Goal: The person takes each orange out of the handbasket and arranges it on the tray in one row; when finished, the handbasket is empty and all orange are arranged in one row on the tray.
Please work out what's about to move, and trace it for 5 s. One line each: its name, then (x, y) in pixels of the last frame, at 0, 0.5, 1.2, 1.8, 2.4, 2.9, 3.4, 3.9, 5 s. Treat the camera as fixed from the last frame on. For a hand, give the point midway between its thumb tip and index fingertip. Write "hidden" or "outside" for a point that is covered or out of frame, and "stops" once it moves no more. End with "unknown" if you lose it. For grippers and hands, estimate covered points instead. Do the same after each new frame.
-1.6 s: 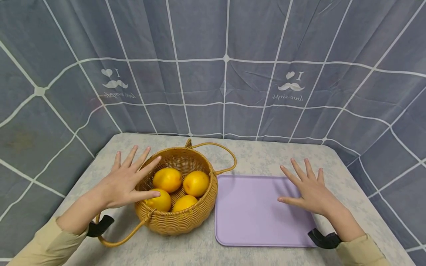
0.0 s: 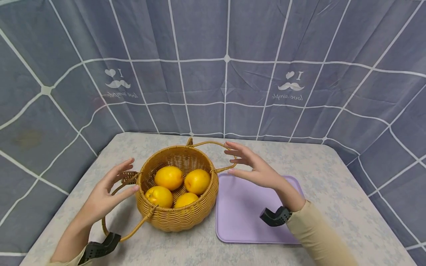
left hand: (133, 173) (138, 180) (140, 181) stops
right hand: (225, 157) (182, 150) (154, 157) (161, 172) (162, 177) (166, 179) stops

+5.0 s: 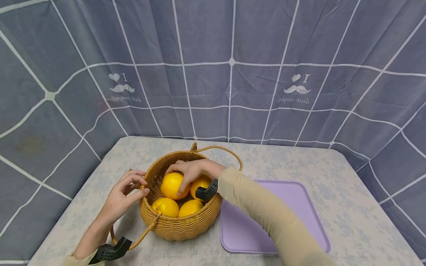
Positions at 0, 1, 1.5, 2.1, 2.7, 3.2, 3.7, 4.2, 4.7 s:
orange: (174, 185) (172, 181) (211, 157) (252, 178) (249, 189) (241, 198) (237, 199) stops
right hand: (169, 186) (168, 181) (208, 152) (252, 171) (247, 183) (238, 191) (235, 198) stops

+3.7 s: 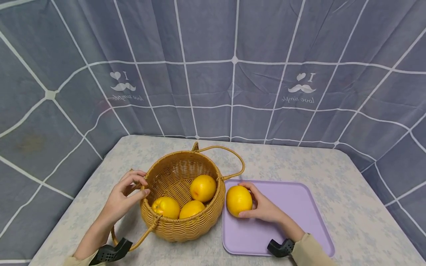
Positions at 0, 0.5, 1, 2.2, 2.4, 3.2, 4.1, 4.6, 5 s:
orange: (203, 188) (203, 188) (203, 188) (203, 188) (203, 188) (203, 188) (198, 191) (190, 192) (189, 193)
right hand: (237, 199) (234, 204) (236, 201) (211, 159) (195, 168) (182, 186) (188, 195) stops

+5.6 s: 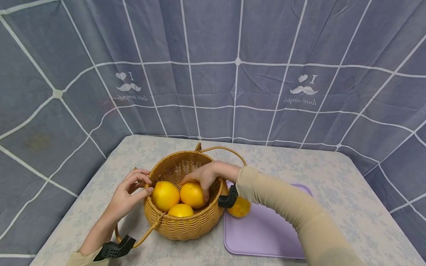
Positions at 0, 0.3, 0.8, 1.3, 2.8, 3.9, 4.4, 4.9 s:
orange: (193, 194) (193, 195) (190, 191) (190, 174) (252, 189) (266, 203) stops
right hand: (190, 193) (191, 195) (188, 192) (189, 173) (254, 188) (267, 203) stops

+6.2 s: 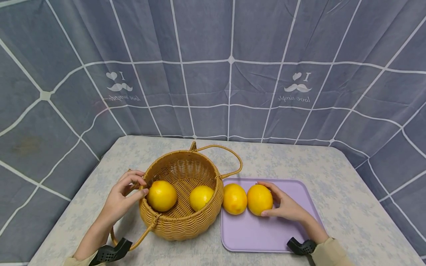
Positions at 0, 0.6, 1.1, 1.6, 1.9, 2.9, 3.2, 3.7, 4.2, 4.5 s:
orange: (260, 199) (264, 200) (264, 201) (279, 199) stops
right hand: (258, 197) (259, 197) (259, 197) (265, 186) (264, 171) (184, 150) (167, 160) (160, 177) (159, 188) (157, 191)

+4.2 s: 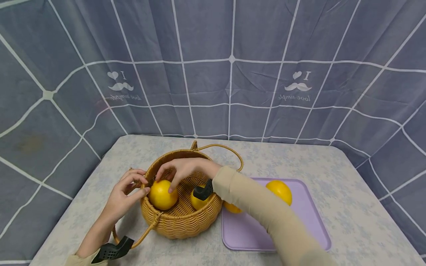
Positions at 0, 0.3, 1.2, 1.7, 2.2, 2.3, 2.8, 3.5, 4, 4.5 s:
orange: (163, 195) (163, 195) (168, 196) (175, 198) (172, 192) (172, 189) (185, 173) (232, 155) (272, 153) (301, 168)
right hand: (160, 186) (158, 189) (164, 193) (167, 197) (168, 192) (168, 188) (178, 172) (223, 149) (267, 144) (298, 158)

